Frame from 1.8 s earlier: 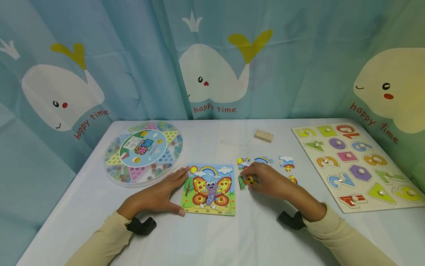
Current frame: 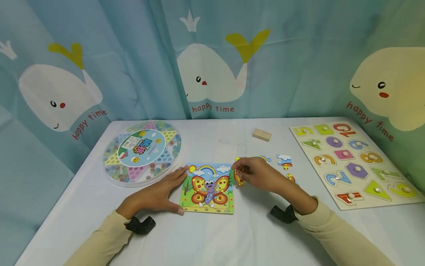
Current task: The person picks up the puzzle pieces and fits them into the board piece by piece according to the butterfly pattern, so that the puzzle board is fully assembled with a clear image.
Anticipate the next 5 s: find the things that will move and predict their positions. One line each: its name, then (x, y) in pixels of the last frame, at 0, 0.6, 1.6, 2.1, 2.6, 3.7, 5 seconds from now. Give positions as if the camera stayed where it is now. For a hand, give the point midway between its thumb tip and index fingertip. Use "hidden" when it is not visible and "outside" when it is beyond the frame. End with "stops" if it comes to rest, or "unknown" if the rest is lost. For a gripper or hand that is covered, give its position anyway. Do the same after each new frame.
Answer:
jigsaw piece with tree and wing: (237, 177) (220, 180) (196, 184) (193, 184) stops
right hand: (244, 173) (226, 175) (204, 179) (199, 179) (199, 180) (201, 182) (228, 168)

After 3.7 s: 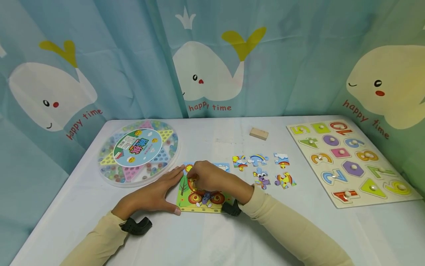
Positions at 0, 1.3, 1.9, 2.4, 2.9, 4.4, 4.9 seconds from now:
right hand: (198, 182) (225, 167) (246, 174) (261, 173) (268, 174) (269, 171) (266, 172)

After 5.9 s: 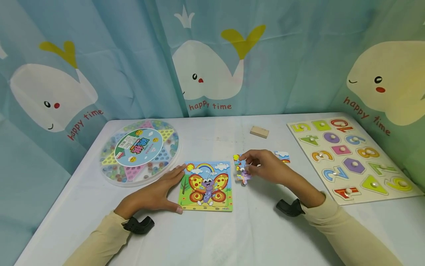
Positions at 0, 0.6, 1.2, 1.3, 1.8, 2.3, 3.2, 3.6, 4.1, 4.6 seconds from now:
jigsaw piece with purple butterfly face: (242, 174) (227, 175) (217, 178) (214, 178) (207, 180) (205, 183) stops
right hand: (252, 165) (236, 170) (224, 171) (222, 172) (214, 175) (211, 176) (211, 177) (212, 178) (211, 182) (215, 178)

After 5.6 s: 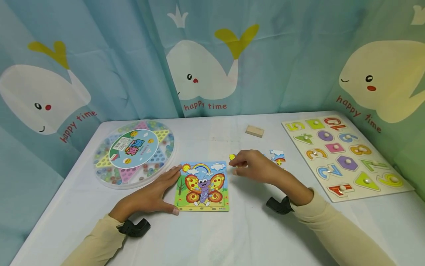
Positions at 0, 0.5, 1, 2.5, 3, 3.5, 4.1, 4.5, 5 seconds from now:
jigsaw piece with yellow wing and purple tab: (281, 176) (281, 176) (281, 176) (282, 177) (282, 177) (279, 175) (273, 173) (267, 171) (259, 170)
right hand: (241, 169) (256, 166) (272, 167) (288, 176) (291, 176) (290, 172) (282, 171) (277, 168) (267, 167)

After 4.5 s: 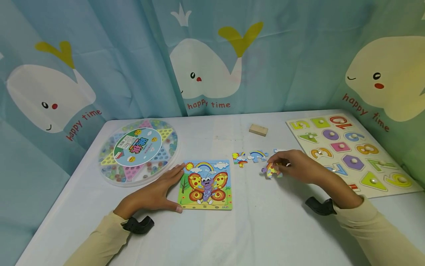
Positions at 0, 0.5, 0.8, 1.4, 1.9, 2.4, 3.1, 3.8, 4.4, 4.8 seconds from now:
jigsaw piece with yellow wing and purple tab: (271, 170) (262, 169) (255, 169) (239, 172) (228, 172) (221, 178) (220, 181) stops
right hand: (280, 168) (271, 166) (263, 166) (247, 170) (237, 169) (227, 171) (224, 179) (225, 180) (226, 180) (226, 172)

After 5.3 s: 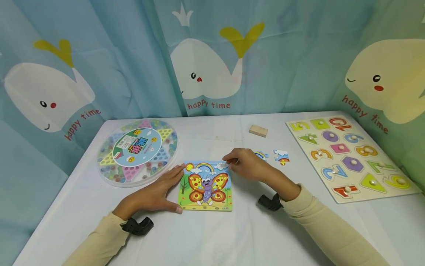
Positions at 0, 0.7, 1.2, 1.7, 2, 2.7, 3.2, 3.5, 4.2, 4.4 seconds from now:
jigsaw piece with yellow sun: (239, 158) (239, 160) (239, 159) (240, 159) (240, 159) (241, 161) (238, 161) (233, 162) (218, 161) (213, 161)
right hand: (236, 163) (246, 158) (246, 159) (245, 160) (247, 157) (248, 157) (246, 156) (240, 156) (224, 155) (219, 156)

